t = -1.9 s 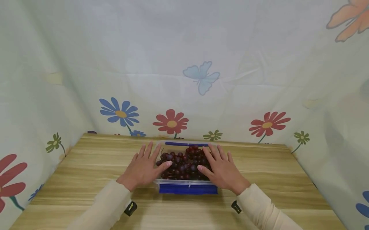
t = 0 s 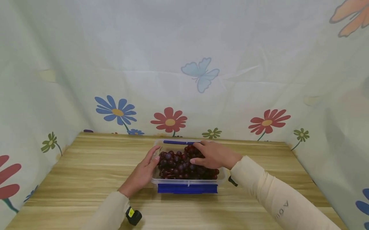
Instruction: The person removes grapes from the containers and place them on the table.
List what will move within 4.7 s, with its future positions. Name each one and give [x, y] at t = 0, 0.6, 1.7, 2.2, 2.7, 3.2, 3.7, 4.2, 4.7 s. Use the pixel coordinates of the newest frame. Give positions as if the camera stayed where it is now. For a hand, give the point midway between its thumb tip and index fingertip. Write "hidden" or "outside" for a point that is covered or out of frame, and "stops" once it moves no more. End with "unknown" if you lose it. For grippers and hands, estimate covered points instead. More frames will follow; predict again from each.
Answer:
right hand: [189, 152] [192, 155] [192, 154] [189, 157] [187, 159] [187, 159] [189, 161] [190, 160] [192, 155]

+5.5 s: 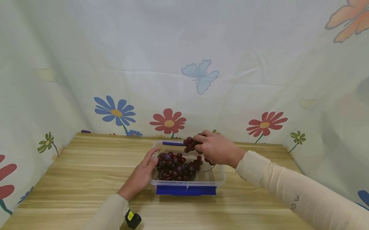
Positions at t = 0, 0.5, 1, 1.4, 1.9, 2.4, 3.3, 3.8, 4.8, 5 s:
bunch of red grapes: [199, 149] [204, 146] [212, 143] [220, 141] [227, 142] [235, 143] [241, 147] [243, 149] [246, 152] [246, 152]
right hand: [197, 150] [202, 148] [209, 145] [216, 142] [223, 142] [231, 143] [235, 146] [237, 148] [239, 150] [239, 151]

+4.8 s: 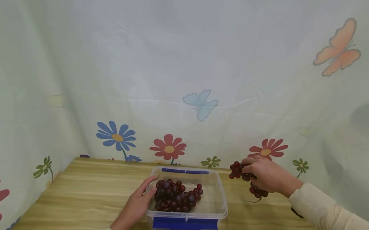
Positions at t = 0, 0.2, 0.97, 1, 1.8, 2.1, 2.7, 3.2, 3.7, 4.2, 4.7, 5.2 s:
bunch of red grapes: [248, 177] [249, 178] [247, 183] [247, 184] [241, 186] [239, 186] [235, 185] [239, 188] [241, 189] [241, 189] [241, 187] [244, 185]
right hand: [241, 176] [241, 176] [240, 179] [240, 179] [236, 180] [232, 180] [231, 185] [235, 189] [239, 191] [240, 192] [234, 190] [223, 180]

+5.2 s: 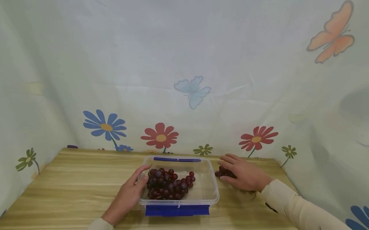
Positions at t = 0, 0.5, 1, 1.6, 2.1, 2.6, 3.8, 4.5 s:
right hand: [215, 168] [203, 163] [195, 166] [183, 169] [174, 172] [159, 175] [150, 182] [150, 183]

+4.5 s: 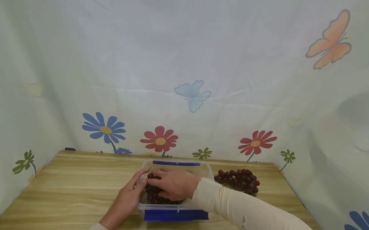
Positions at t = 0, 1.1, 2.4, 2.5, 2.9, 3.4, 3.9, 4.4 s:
bunch of dark purple grapes: [158, 187] [157, 188] [167, 184] [167, 183] [166, 182] [166, 183] [172, 182] [181, 175]
right hand: [149, 187] [150, 186] [162, 181] [163, 181] [162, 181] [162, 182] [167, 178] [171, 169]

